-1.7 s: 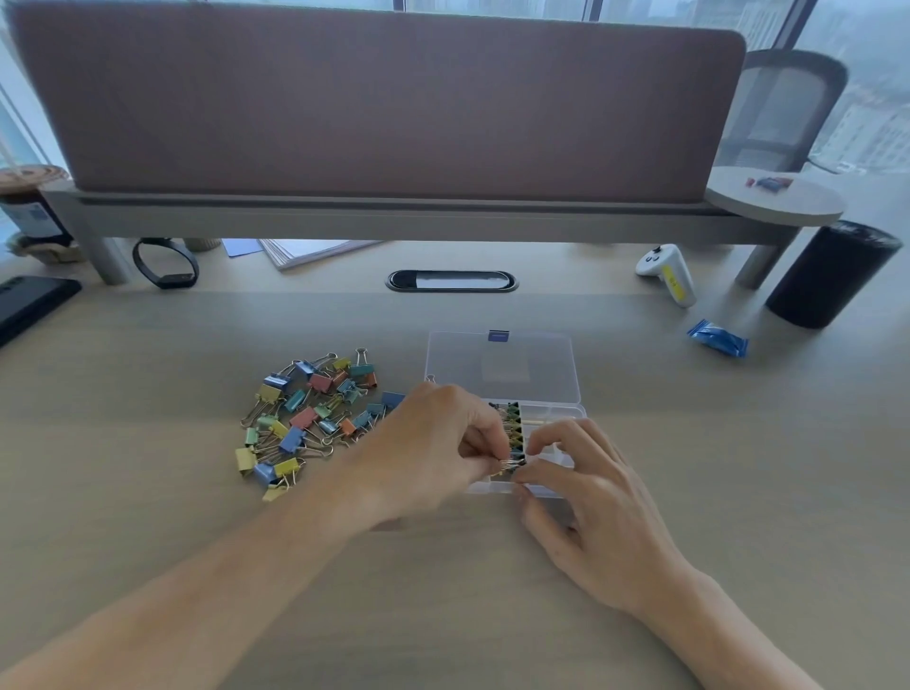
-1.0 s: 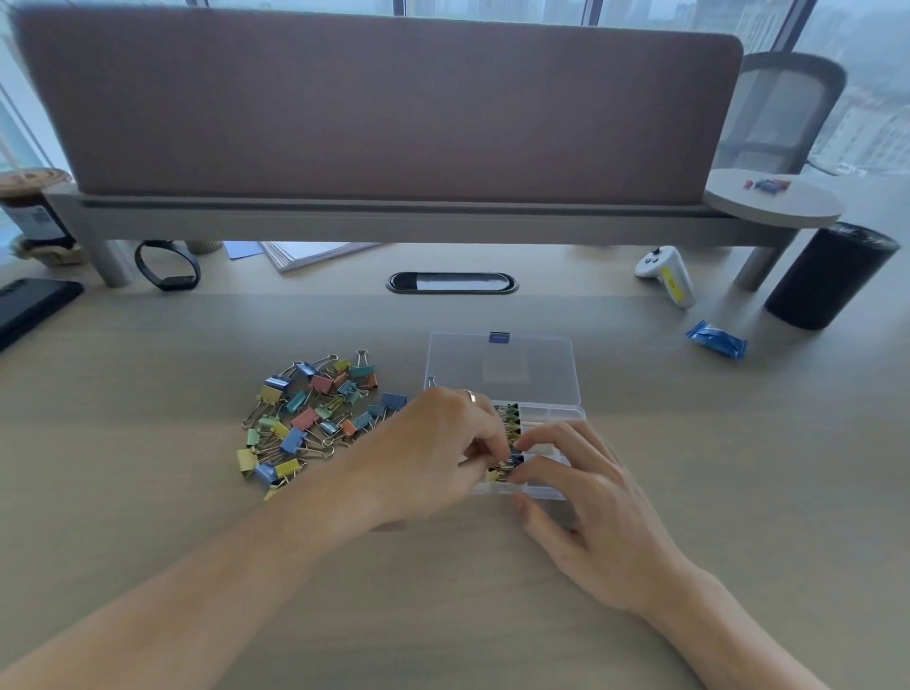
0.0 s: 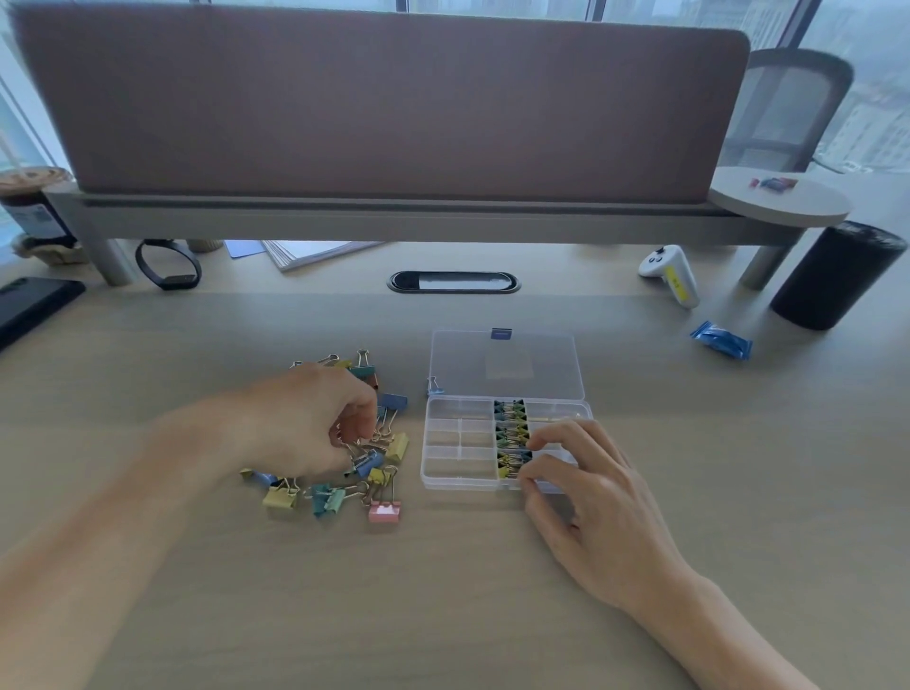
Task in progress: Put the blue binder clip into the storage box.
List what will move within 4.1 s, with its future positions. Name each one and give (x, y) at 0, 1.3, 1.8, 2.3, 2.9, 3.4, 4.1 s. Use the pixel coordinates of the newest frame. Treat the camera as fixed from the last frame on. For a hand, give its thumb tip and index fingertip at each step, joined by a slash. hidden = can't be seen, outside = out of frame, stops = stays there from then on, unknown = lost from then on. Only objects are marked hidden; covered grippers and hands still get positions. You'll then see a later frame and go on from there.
light green binder clip: (348, 458) (516, 446) (515, 448) (522, 453) (526, 468) stops
left hand: (348, 456)/(362, 443) (519, 451)/(511, 442) (515, 454)/(507, 441) (531, 462)/(511, 442) (510, 465)/(511, 441) stops
right hand: (532, 485)/(525, 491) (535, 484)/(524, 487) (530, 482)/(521, 480) (532, 470)/(536, 445) (534, 477)/(533, 467) stops

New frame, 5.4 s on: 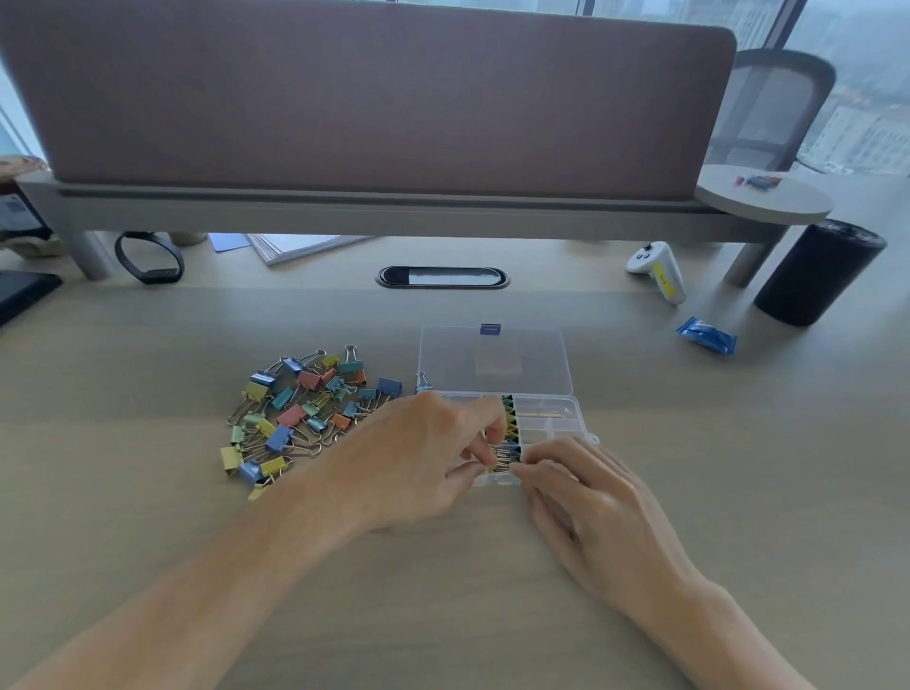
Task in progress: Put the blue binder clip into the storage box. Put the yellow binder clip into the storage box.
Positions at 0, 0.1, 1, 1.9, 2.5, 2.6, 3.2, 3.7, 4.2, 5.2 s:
light blue binder clip: (424, 384) (424, 384) (424, 384) (424, 384) (424, 384) (424, 384) (420, 398) (466, 401) (497, 416) (494, 431)
left hand: (491, 462)/(497, 437) (489, 461)/(496, 441) (502, 459)/(509, 394) (385, 404)/(402, 390) (402, 409)/(418, 392) (413, 396)/(428, 362) (424, 408)/(428, 412) (485, 413)/(474, 400) (500, 421)/(506, 411) (486, 427)/(492, 422)
right hand: (537, 483)/(519, 467) (535, 488)/(519, 449) (517, 506)/(508, 446) (522, 497)/(518, 443) (538, 494)/(536, 450) (539, 493)/(538, 449) (536, 492)/(534, 448) stops

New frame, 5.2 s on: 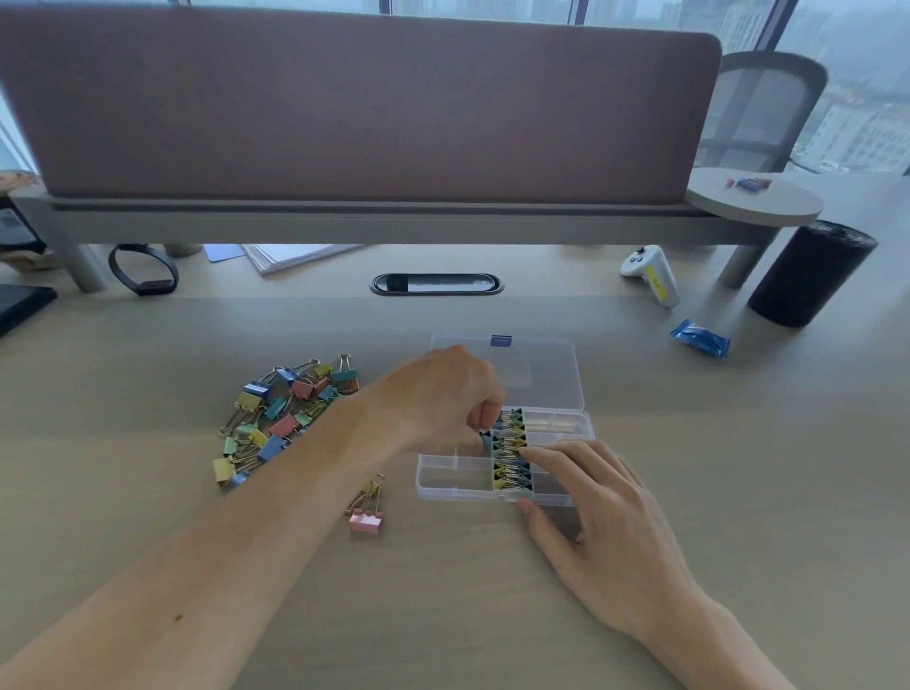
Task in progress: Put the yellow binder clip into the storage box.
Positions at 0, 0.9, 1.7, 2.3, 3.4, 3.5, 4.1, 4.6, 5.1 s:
yellow binder clip: (323, 370) (323, 370) (325, 373) (326, 375) (463, 447) (464, 446) (463, 448) (458, 449) (452, 450)
left hand: (479, 434)/(485, 429) (463, 430)/(480, 413) (364, 331)/(357, 329) (341, 380)/(328, 375) (459, 437)/(474, 442) (455, 439)/(477, 429) (472, 436)/(489, 413) (473, 450)/(483, 421) (329, 388)/(337, 385)
right hand: (528, 504)/(520, 456) (482, 485)/(476, 442) (488, 482)/(477, 446) (487, 482)/(476, 444) (487, 484)/(478, 439) (489, 482)/(483, 441) (491, 482)/(467, 459) stops

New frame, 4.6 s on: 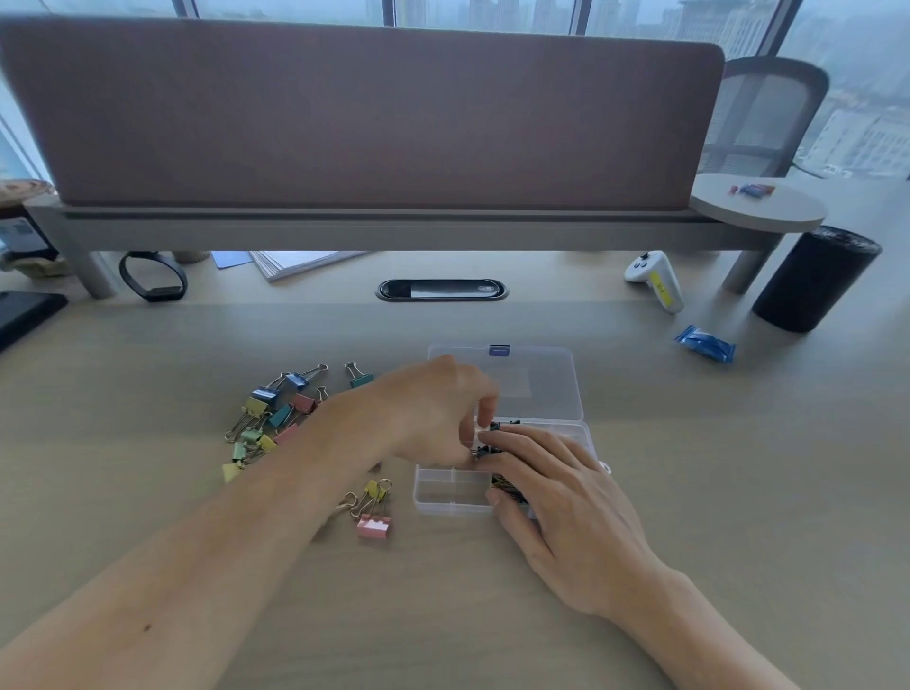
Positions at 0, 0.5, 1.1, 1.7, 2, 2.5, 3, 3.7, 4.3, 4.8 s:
light blue binder clip: hidden hidden (344, 403) (487, 426) (488, 441) (481, 453) stops
left hand: (480, 456)/(490, 426) (337, 393)/(344, 390) (335, 408)/(348, 397) (481, 437)/(484, 425) (501, 424)/(521, 410) (474, 455)/(482, 437) (486, 457)/(493, 439) (430, 391)/(435, 385) (309, 433)/(321, 409) (322, 430)/(327, 412)
right hand: (498, 489)/(474, 464) (497, 488)/(474, 462) (496, 487)/(473, 461) (512, 482)/(494, 463) (511, 482)/(494, 451) (523, 471)/(502, 449) (510, 487)/(489, 461) (495, 496)/(478, 472) stops

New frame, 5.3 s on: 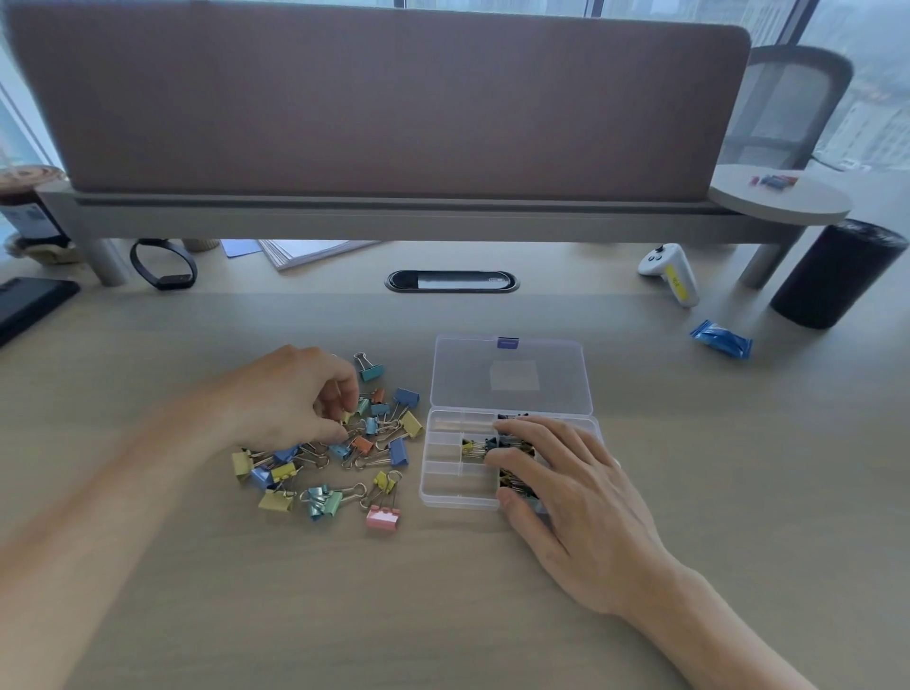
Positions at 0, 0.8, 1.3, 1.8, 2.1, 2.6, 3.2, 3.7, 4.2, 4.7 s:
yellow binder clip: (384, 482) (384, 482) (387, 475) (384, 474) (381, 471) (466, 445) (474, 455) (469, 455) stops
left hand: (347, 435)/(353, 413) (388, 495)/(403, 474) (375, 480)/(398, 468) (379, 472)/(392, 470) (382, 480)/(389, 470) (482, 441)/(487, 440) (471, 450)/(484, 455) (462, 446)/(482, 459) (350, 436)/(345, 419) (345, 439)/(355, 414)

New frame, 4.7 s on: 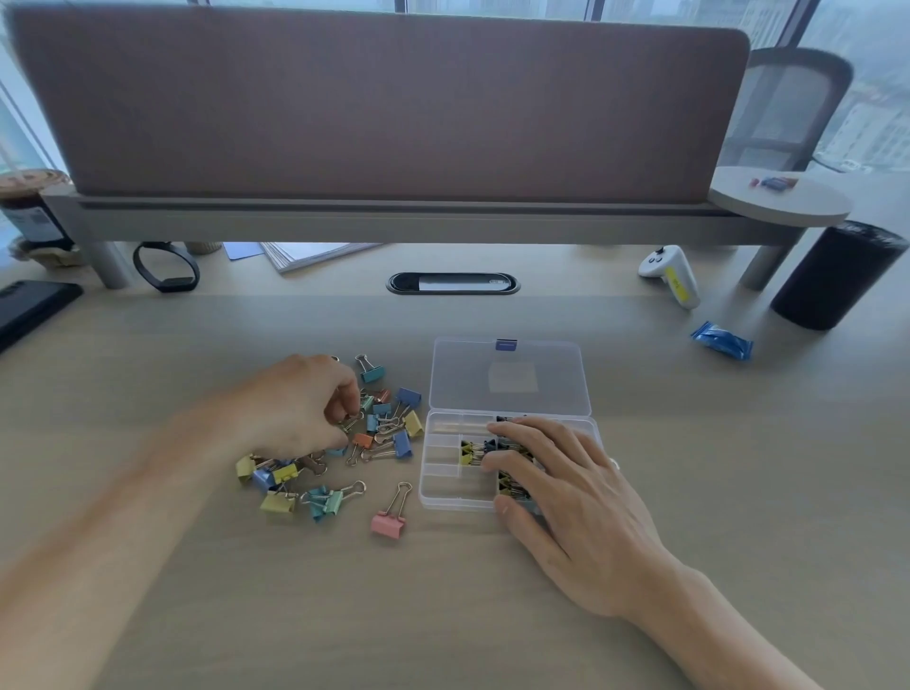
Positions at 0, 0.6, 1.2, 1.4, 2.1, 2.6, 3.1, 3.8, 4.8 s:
light green binder clip: (351, 415) (485, 437) (490, 450) (491, 453) (489, 460) (491, 460) (485, 464) (485, 461) (491, 459)
left hand: (346, 440)/(356, 416) (491, 444)/(478, 442) (491, 459)/(482, 450) (500, 460)/(483, 459) (475, 471)/(474, 445) (471, 471)/(474, 441) (473, 472)/(481, 449) (471, 473)/(475, 458) (478, 447)/(482, 435)
right hand: (503, 492)/(481, 468) (504, 493)/(481, 462) (528, 464)/(518, 441) (502, 457)/(493, 440) (503, 456)/(498, 458) (502, 453)/(498, 460) (509, 468)/(486, 464) (508, 475)/(489, 467) (521, 473)/(508, 439)

